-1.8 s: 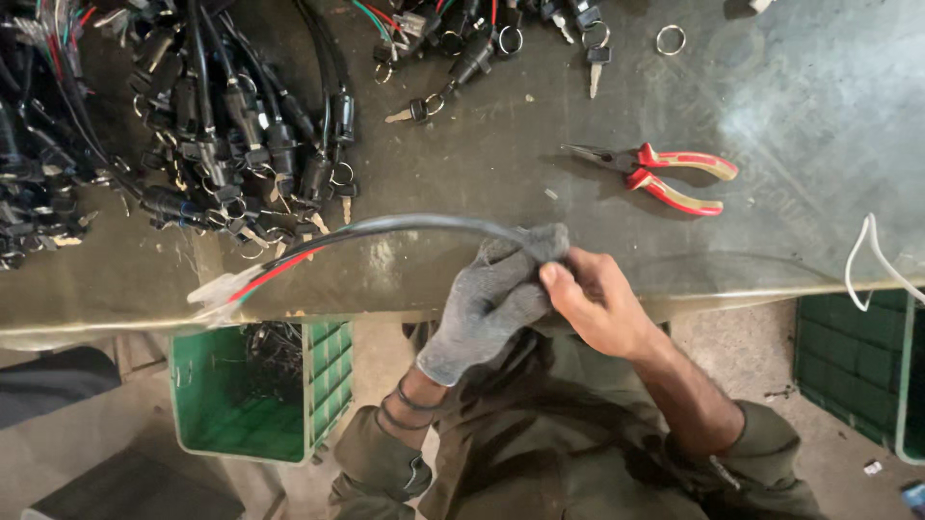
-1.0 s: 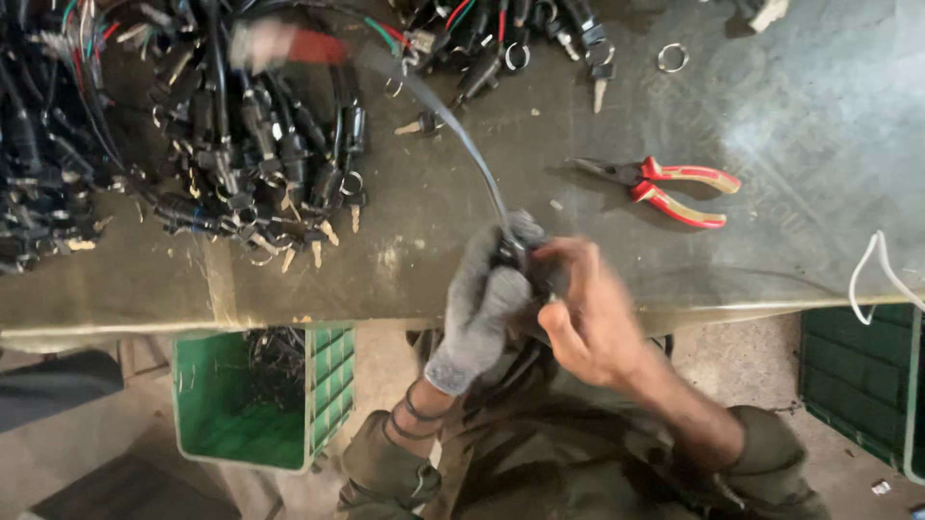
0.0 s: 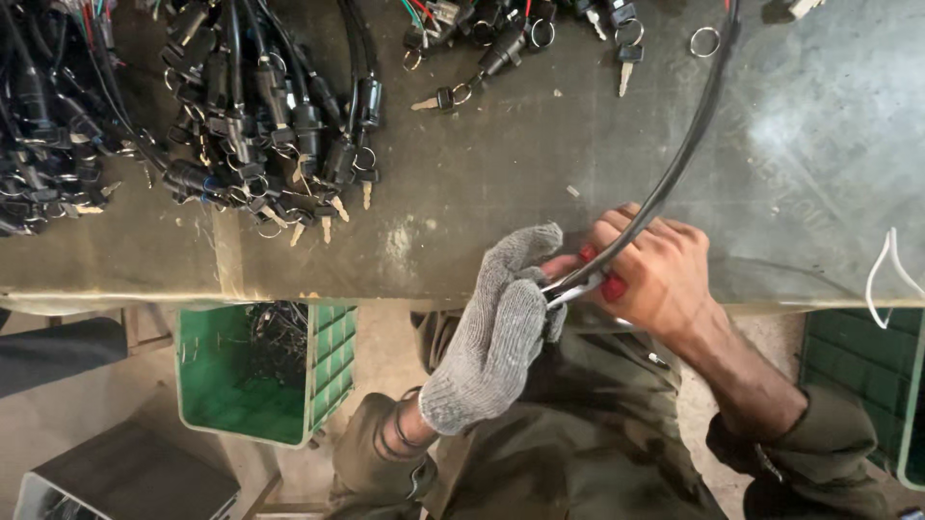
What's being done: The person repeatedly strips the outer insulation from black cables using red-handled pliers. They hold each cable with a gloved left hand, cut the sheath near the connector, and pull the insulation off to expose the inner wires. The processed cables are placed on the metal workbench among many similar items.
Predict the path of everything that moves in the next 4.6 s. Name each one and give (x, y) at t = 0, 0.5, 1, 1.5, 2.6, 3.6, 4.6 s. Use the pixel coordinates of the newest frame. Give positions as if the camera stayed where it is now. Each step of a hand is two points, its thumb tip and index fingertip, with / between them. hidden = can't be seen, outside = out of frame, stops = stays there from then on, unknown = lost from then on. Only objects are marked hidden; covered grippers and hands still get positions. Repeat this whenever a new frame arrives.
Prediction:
red-handled pliers: (596, 280) (585, 286) (600, 281) (608, 291) (656, 164) stops
black cable with key switch: (682, 156) (664, 157) (707, 192) (707, 199) hidden hidden hidden
black cable with key switch: (510, 40) (510, 40) (510, 40) (510, 40) (564, 85) (566, 267) (619, 276)
left hand: (553, 328)/(569, 270) (563, 306)/(537, 240) (551, 299)/(534, 233) (563, 352)/(582, 266) (493, 161)/(464, 101) (544, 295)/(531, 242) (540, 324)/(523, 264)
right hand: (554, 272)/(606, 259) (577, 294)/(579, 263) (605, 292)/(614, 268) (578, 286)/(594, 258) (537, 100)/(559, 87) (581, 267)/(588, 248) (582, 298)/(554, 280)

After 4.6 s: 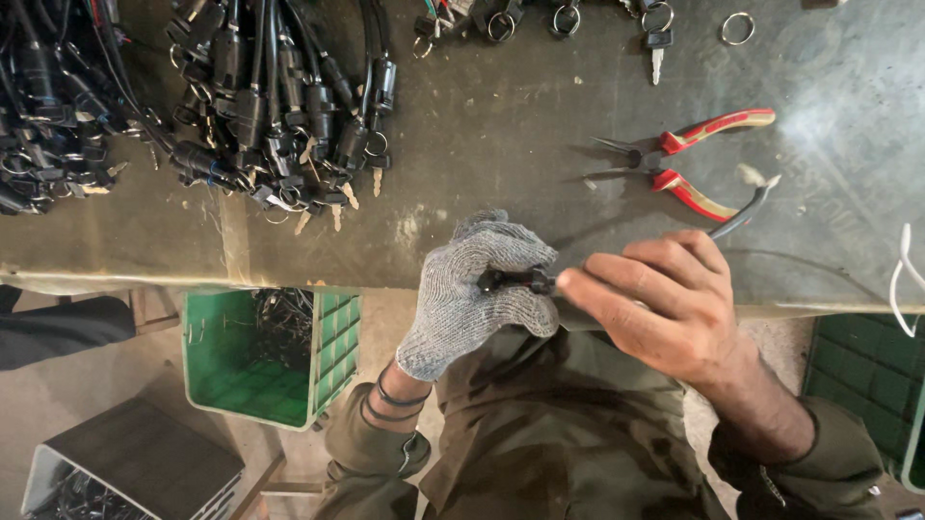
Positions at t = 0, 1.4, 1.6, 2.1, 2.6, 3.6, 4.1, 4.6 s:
black cable with key switch: (636, 274) (588, 276) (593, 300) (484, 191) (451, 269) (725, 181) hidden hidden
left hand: (551, 319)/(536, 258) (580, 317)/(575, 249) (587, 322)/(555, 298) (453, 241)/(477, 207) (525, 277)/(513, 247) (538, 268)/(545, 235) (545, 275)/(548, 246) (516, 249)/(508, 218)
right hand: (595, 294)/(568, 276) (601, 292)/(600, 274) (601, 312)/(631, 274) (638, 241)/(706, 164) (560, 256)/(612, 220) (751, 146)/(766, 127) unknown

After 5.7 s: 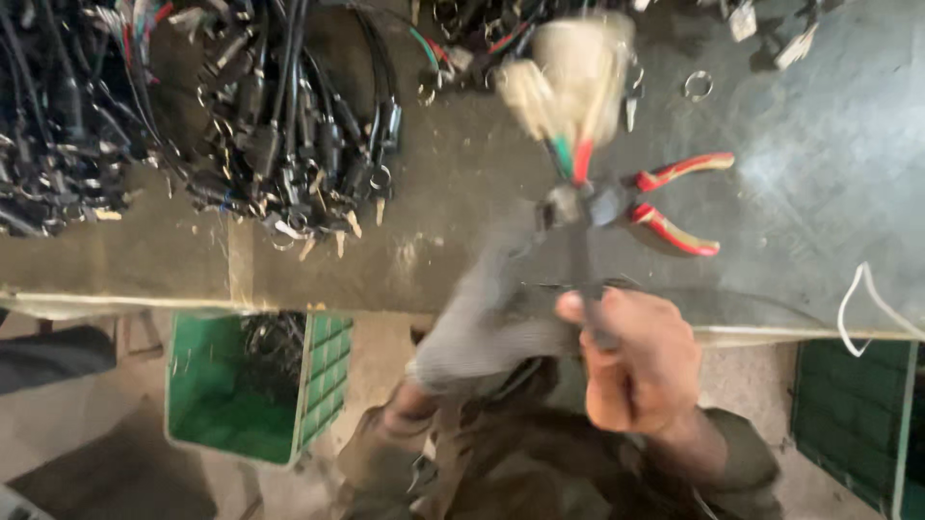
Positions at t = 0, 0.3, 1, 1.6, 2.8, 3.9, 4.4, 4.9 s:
black cable with key switch: (582, 253) (471, 242) (635, 306) (446, 279) (434, 268) hidden hidden hidden
left hand: (570, 327)/(537, 235) (500, 276)/(505, 244) (594, 334)/(582, 293) (537, 285)/(523, 250) (556, 309)/(529, 271) (511, 287)/(499, 253) (517, 270)/(504, 240) (551, 317)/(561, 294)
right hand: (567, 329)/(554, 290) (535, 307)/(529, 280) (826, 305)/(858, 241) (556, 286)/(566, 243) (574, 304)/(562, 260) unknown

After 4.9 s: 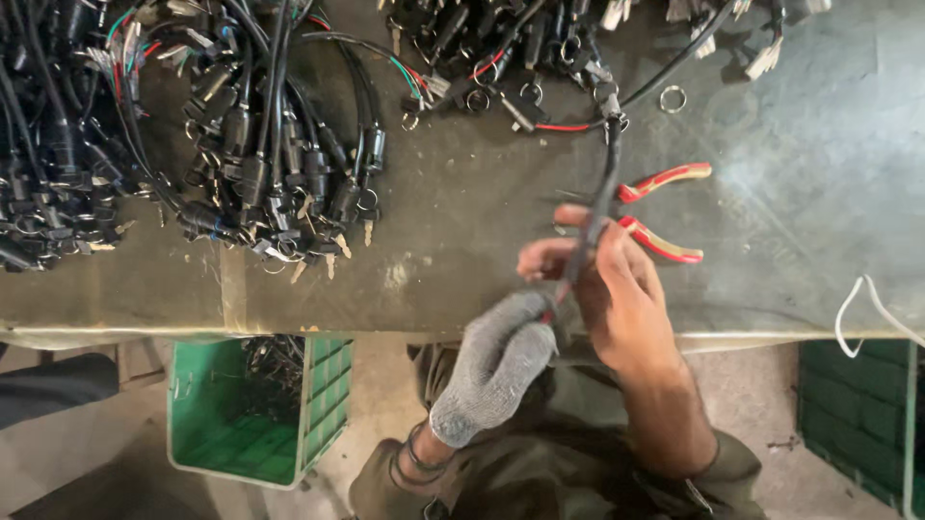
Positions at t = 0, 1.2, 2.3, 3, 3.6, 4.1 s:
black cable with key switch: (597, 209) (596, 338) (454, 295) (465, 275) (444, 333) (459, 194)
left hand: (542, 329)/(551, 306) (606, 385)/(607, 339) (534, 312)/(517, 269) (555, 320)/(555, 286) (538, 356)/(554, 316) (544, 301)/(548, 269)
right hand: (613, 237)/(566, 222) (618, 379)/(583, 345) (568, 312)/(563, 273) (575, 303)/(558, 295) (543, 339)/(525, 323) (574, 270)/(563, 262)

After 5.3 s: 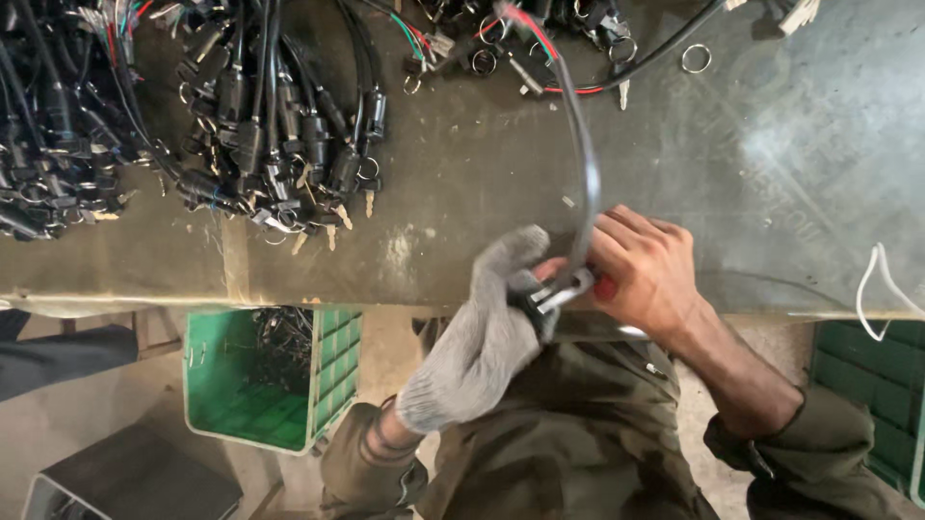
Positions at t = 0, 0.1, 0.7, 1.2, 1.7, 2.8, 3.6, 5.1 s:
red-handled pliers: (590, 282) (600, 282) (585, 284) (575, 282) (573, 237) (633, 175) stops
black cable with key switch: (590, 173) (599, 181) (589, 177) (683, 172) (553, 141) (171, 76) stops
black cable with key switch: (668, 45) (668, 45) (668, 45) (668, 45) (668, 45) (677, 204) (594, 261) (421, 235)
left hand: (538, 319)/(531, 240) (560, 351)/(544, 247) (551, 303)/(526, 241) (549, 299)/(511, 220) (524, 294)/(505, 222) (539, 301)/(547, 267) (524, 319)/(546, 311) (554, 283)/(517, 218)
right hand: (547, 271)/(590, 254) (554, 276)/(592, 255) (582, 286)/(598, 266) (564, 294)/(580, 271) (569, 246)/(586, 218) (654, 228)/(601, 250) (622, 316)/(619, 267) (580, 287)/(573, 242)

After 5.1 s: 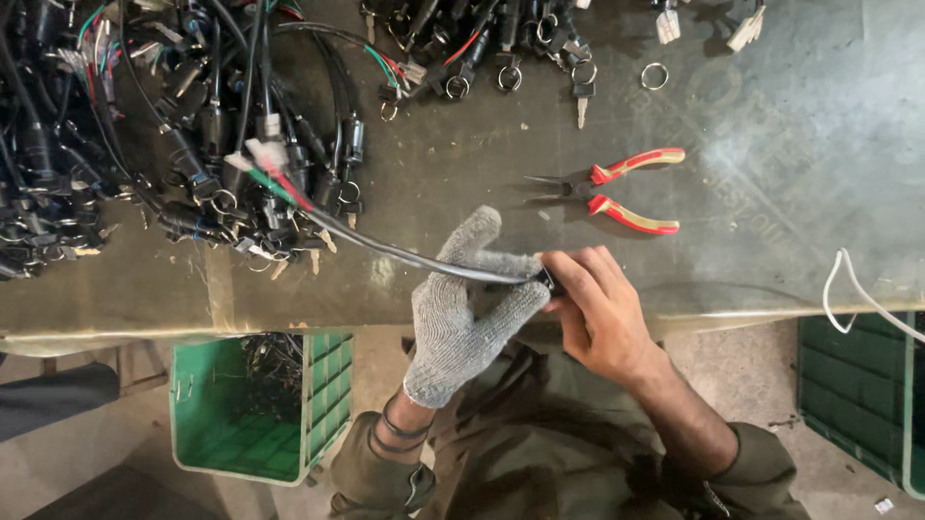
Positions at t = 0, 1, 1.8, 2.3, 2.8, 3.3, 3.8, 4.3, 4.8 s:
red-handled pliers: (601, 188) (601, 188) (605, 192) (592, 280) (590, 286) (574, 289) (573, 303) (583, 301) (614, 205)
black cable with key switch: (405, 256) (440, 351) (435, 162) (579, 153) (617, 218) (580, 164) (617, 173) (629, 230) hidden
left hand: (536, 296)/(497, 235) (551, 371)/(567, 329) (455, 254)/(484, 228) (520, 301)/(516, 245) (548, 349)/(547, 258) (554, 320)/(520, 244) (541, 313)/(521, 243) (550, 347)/(543, 256) (307, 155)/(259, 98)
right hand: (562, 298)/(553, 255) (574, 361)/(537, 339) (574, 233)/(617, 165) (589, 284)/(571, 258) (568, 279)/(588, 263) (570, 297)/(583, 270) (569, 308)/(582, 284) (564, 307)/(569, 279) (567, 238)/(632, 179)

